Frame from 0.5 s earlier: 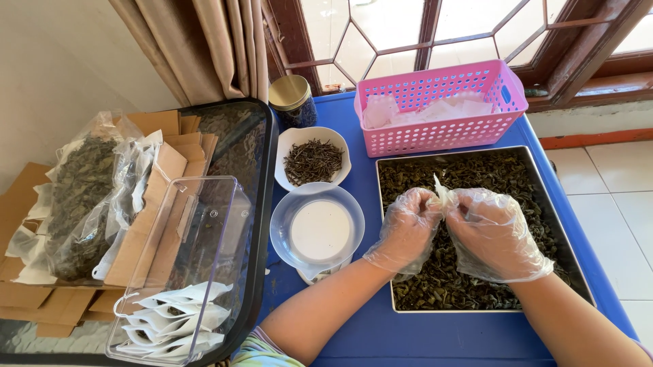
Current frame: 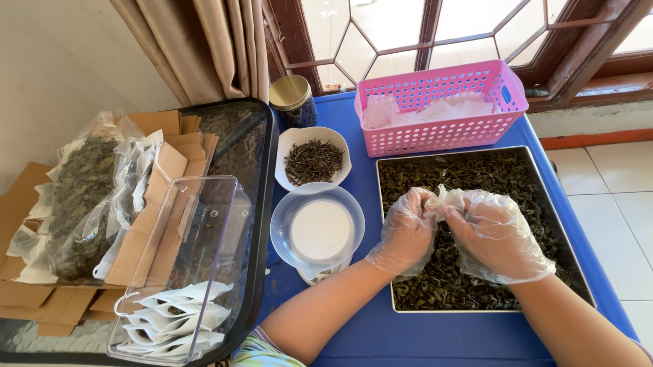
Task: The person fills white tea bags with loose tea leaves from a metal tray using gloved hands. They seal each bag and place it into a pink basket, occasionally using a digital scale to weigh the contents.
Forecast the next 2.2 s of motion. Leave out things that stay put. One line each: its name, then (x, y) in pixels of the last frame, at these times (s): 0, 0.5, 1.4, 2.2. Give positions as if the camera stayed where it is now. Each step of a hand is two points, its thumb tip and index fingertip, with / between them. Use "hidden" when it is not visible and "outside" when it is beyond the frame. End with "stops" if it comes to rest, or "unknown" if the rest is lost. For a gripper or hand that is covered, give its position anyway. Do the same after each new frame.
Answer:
right hand: (448, 209)/(453, 219) (451, 206)/(468, 228) (440, 208)/(454, 231) (430, 218)/(449, 237)

